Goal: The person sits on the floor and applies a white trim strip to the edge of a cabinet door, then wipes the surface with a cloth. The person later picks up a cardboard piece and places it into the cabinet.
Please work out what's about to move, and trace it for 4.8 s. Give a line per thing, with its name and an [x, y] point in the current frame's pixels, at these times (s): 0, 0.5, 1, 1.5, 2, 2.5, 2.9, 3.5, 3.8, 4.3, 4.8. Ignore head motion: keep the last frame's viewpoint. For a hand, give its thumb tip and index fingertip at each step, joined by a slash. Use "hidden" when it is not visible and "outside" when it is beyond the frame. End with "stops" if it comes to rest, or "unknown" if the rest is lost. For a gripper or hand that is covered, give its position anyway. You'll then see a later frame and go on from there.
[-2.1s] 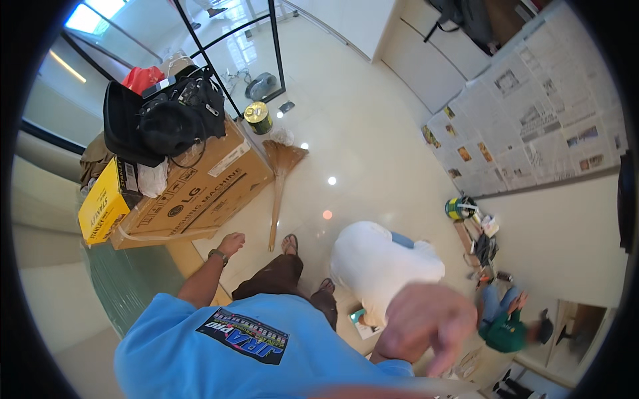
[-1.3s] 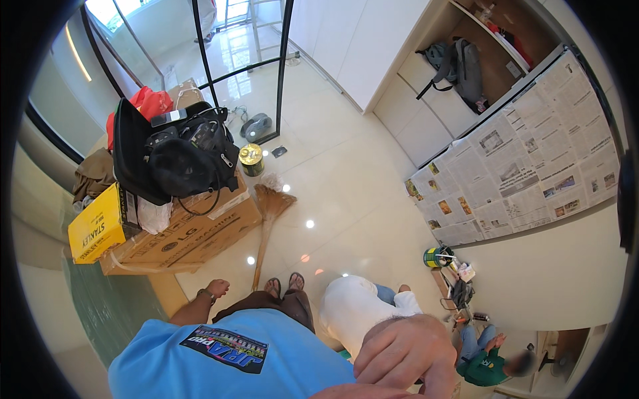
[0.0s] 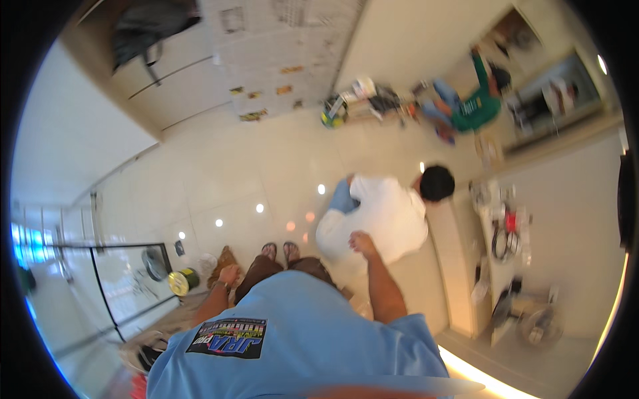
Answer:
left hand: [237, 268]/[239, 271] [228, 233]/[227, 234] [276, 239]/[273, 238] [269, 241]/[267, 240] [301, 242]/[297, 241] [325, 279]/[319, 276] [343, 283]/[339, 278] [349, 288]/[344, 284] [359, 277]/[354, 273] [392, 287]/[385, 285] [388, 290]/[381, 287]
right hand: [352, 235]/[349, 238] [331, 320]/[328, 322] [345, 330]/[341, 329] [317, 346]/[315, 343] [303, 354]/[301, 351] [324, 374]/[322, 371] [305, 367]/[302, 363] [314, 370]/[312, 366] [352, 369]/[350, 366] [354, 368]/[351, 365] [362, 372]/[360, 368]

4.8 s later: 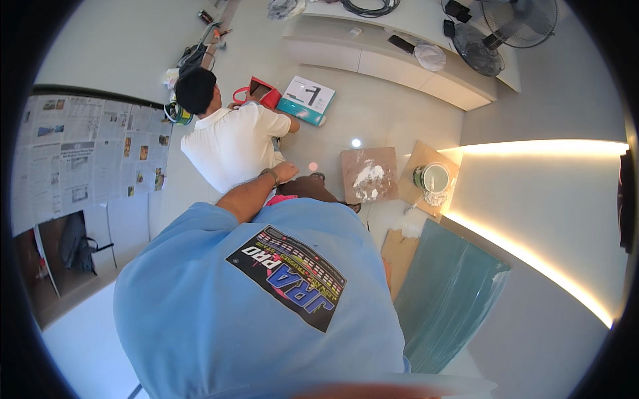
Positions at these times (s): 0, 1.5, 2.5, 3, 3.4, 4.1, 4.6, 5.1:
left hand: [297, 173]/[293, 175] [321, 126]/[308, 140] [360, 116]/[355, 135] [338, 132]/[340, 140] [342, 157]/[339, 160] [335, 155]/[333, 155] [335, 148]/[334, 147] [330, 118]/[332, 120]
right hand: [378, 257]/[376, 254] [429, 104]/[426, 104] [427, 119]/[423, 122] [412, 112]/[411, 117] [393, 104]/[393, 107] [399, 93]/[399, 92] [402, 91]/[402, 89] [406, 95]/[406, 91]

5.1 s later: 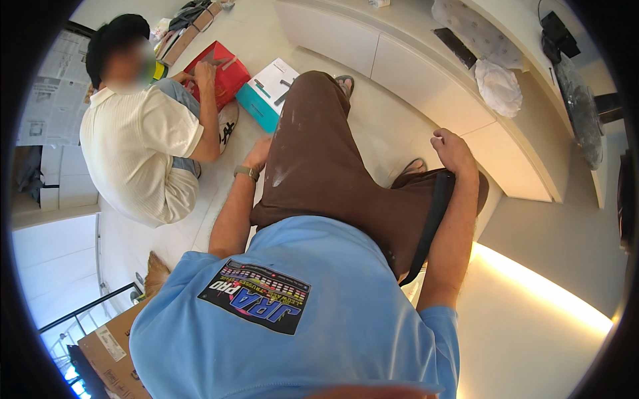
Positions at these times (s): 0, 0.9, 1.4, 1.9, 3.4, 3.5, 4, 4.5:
white cabinet door: [421, 80] [421, 80] [421, 80] [432, 87] [432, 117] [427, 121] [413, 131] [413, 133]
left hand: [280, 135]/[287, 140] [316, 120]/[321, 112] [327, 53]/[332, 56] [414, 78]/[429, 68] [413, 96]/[422, 82] [412, 98]/[419, 84] [410, 108]/[415, 94] [414, 109]/[415, 96]
right hand: [433, 139]/[436, 132] [435, 149]/[439, 142] [459, 119]/[460, 114] [423, 127]/[425, 123] [464, 139]/[465, 140] [457, 144]/[458, 146] [434, 141]/[437, 147] [429, 129]/[431, 131]

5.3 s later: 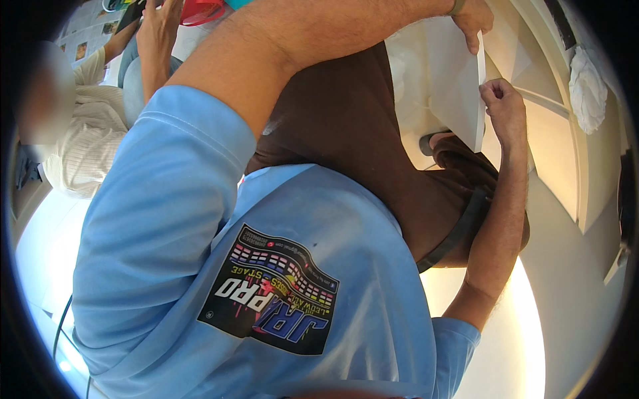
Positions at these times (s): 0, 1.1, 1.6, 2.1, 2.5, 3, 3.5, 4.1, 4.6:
left hand: [469, 51]/[471, 28] [477, 51]/[478, 31] [473, 56]/[476, 35] [478, 56]/[476, 32] stops

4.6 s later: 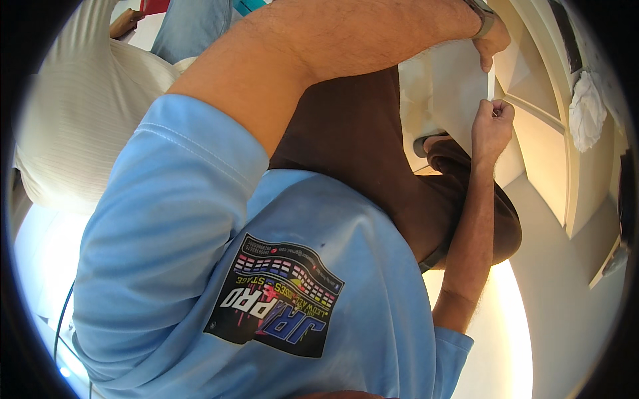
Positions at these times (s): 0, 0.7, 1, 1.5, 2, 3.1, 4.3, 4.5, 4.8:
white cabinet door: [462, 85] [463, 86] [463, 89] [466, 98] [466, 102] [461, 101] [458, 95] [460, 85] [460, 81]
left hand: [485, 69]/[483, 44] [484, 70]/[482, 46] [480, 71]/[479, 45] [480, 93]/[488, 71] [477, 105]/[484, 85] [479, 104]/[485, 84] [474, 91]/[482, 76] [477, 82]/[484, 67] [477, 81]/[484, 63]
right hand: [487, 102]/[492, 104] [487, 105]/[492, 105] [493, 126]/[487, 119] [487, 124]/[482, 125] [484, 123]/[480, 123] [484, 121]/[481, 125] [483, 115]/[480, 116] [486, 105]/[483, 107] [488, 102]/[485, 105]

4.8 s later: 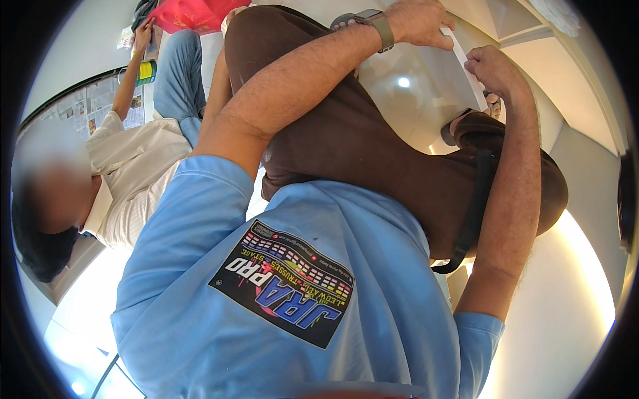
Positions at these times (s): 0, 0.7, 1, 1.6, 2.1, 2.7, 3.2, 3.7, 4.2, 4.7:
white cabinet door: [436, 58] [440, 60] [440, 61] [441, 61] [442, 59] [424, 16] [427, 20] [430, 25] stops
left hand: [448, 50]/[449, 28] [454, 42]/[450, 32] [454, 37]/[452, 31] [446, 37]/[450, 23] [453, 43]/[459, 28] [457, 40]/[460, 27] [459, 44]/[461, 30] [462, 54]/[463, 37] [461, 59]/[461, 37] [468, 69]/[461, 40]
right hand: [471, 64]/[472, 69] [473, 67]/[474, 70] [474, 69]/[474, 71] [477, 72]/[474, 70] [484, 77]/[483, 76] [487, 68]/[486, 68] [487, 72]/[485, 70] [488, 77]/[487, 76] [487, 77]/[487, 76] [487, 79]/[491, 82]

